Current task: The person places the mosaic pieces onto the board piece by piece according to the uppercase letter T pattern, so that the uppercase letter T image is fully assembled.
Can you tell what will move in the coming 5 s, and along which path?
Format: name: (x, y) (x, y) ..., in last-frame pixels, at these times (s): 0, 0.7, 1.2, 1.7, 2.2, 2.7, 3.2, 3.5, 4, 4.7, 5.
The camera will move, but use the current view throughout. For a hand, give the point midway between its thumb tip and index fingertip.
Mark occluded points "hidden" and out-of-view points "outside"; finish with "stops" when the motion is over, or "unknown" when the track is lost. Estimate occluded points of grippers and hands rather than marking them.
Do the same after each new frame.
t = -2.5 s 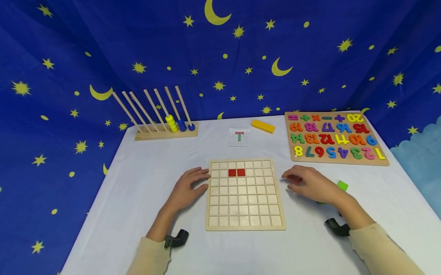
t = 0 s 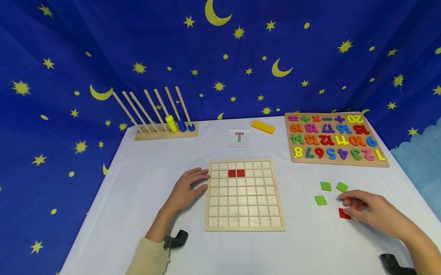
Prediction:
red square tile: (344, 214) (344, 214) (343, 210) (338, 205) (329, 198) (323, 196) (318, 194) (316, 193) (308, 189) (300, 185) (297, 184)
right hand: (339, 205) (341, 217) (340, 212) (336, 207) (327, 201) (321, 198) (317, 196) (314, 195) (306, 190) (298, 187) (295, 186)

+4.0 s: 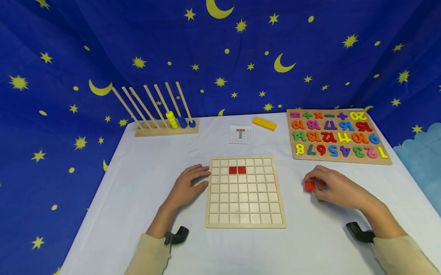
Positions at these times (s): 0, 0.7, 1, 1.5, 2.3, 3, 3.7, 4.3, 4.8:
red square tile: (310, 186) (301, 183) (299, 182) (295, 181) (292, 181) (288, 179) (281, 177) (276, 176) (272, 173)
right hand: (308, 188) (300, 185) (297, 183) (293, 183) (290, 183) (285, 181) (280, 179) (274, 177) (270, 174)

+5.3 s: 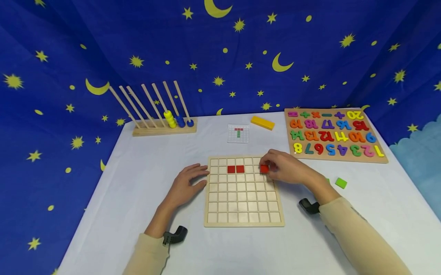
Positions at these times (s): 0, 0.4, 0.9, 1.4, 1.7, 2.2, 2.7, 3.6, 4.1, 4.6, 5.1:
red square tile: (264, 170) (258, 168) (250, 167) stops
right hand: (262, 171) (257, 169) (248, 169) (246, 169) (248, 170) (254, 168) (273, 170) (307, 187) (316, 198) stops

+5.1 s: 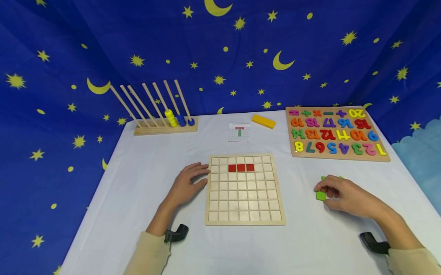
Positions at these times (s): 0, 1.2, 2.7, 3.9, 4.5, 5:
green square tile: (321, 196) (315, 193) (304, 188) (294, 184) (289, 181) (283, 177)
right hand: (318, 197) (311, 194) (301, 190) (290, 186) (286, 183) (280, 179)

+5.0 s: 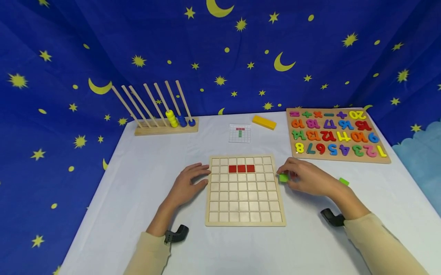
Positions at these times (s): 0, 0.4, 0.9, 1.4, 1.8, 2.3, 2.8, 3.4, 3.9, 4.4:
green square tile: (283, 178) (279, 176) (275, 175) (269, 172) (266, 171) (262, 171) (257, 173) (254, 174) (250, 175) (245, 175)
right hand: (281, 180) (277, 178) (272, 177) (267, 174) (263, 173) (260, 173) (254, 174) (251, 175) (247, 177) (242, 177)

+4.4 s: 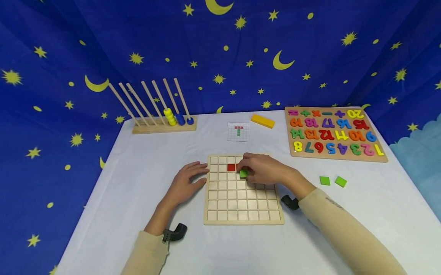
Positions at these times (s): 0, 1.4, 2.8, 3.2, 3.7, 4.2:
right hand: (241, 176) (238, 177) (263, 174) (273, 178) (285, 181) (298, 182)

